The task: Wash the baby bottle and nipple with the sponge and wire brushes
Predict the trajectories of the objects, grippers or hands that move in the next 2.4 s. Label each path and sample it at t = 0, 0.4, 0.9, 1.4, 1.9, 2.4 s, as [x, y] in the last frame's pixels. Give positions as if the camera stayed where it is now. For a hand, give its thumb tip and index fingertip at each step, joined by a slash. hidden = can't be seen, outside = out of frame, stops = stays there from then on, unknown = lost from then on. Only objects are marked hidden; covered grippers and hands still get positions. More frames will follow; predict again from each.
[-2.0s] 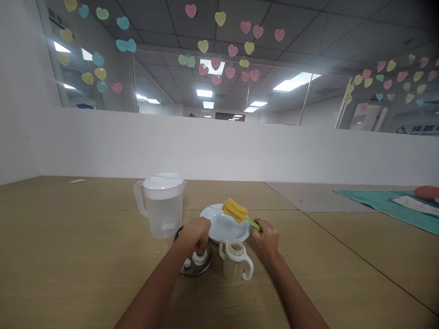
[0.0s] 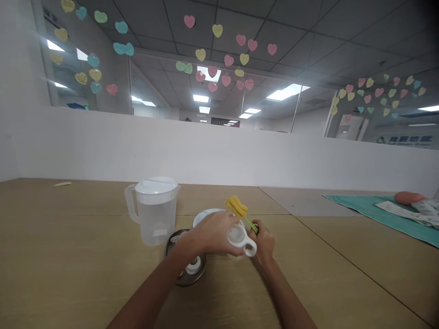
yellow sponge brush with green handle: [241, 213] [242, 208] [231, 218] [226, 219] [223, 218] [219, 221]
clear baby bottle with white handles: [232, 238] [212, 207] [202, 205] [197, 207] [203, 207] [212, 216]
left hand: [244, 256]/[241, 233] [222, 216]/[218, 196] [208, 213]/[208, 201] [206, 212]/[210, 206] [213, 218]/[219, 209] [222, 219]/[225, 217]
right hand: [255, 227]/[252, 225] [248, 223]/[246, 224] [241, 228]/[247, 236] [235, 227]/[246, 235] [239, 230]/[237, 226] [236, 235]/[232, 225]

